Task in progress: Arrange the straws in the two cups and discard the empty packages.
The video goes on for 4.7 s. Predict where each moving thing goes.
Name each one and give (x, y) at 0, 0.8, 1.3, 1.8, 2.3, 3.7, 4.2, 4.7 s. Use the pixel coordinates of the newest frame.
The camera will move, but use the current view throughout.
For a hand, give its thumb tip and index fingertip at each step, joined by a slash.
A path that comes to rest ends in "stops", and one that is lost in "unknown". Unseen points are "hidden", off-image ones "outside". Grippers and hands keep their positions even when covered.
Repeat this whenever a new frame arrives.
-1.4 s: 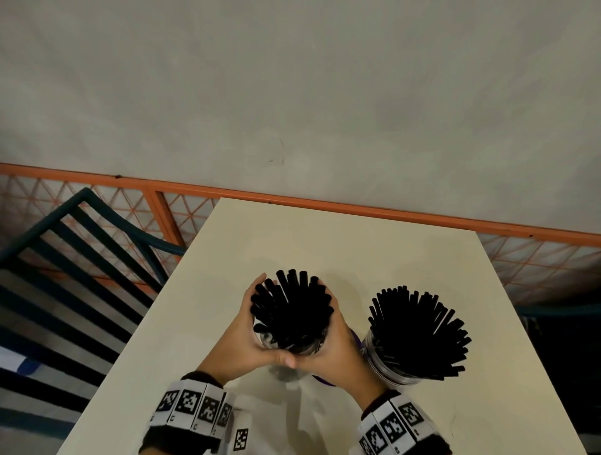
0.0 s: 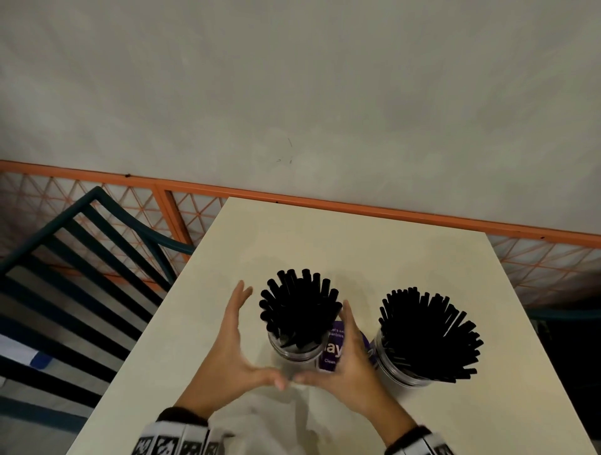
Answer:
white printed plastic bag: (277, 430) outside outside outside outside outside hidden outside
left hand: (291, 385)/(245, 278) outside outside outside outside outside unknown
right hand: (291, 385)/(340, 302) outside/(297, 443) outside outside outside outside unknown

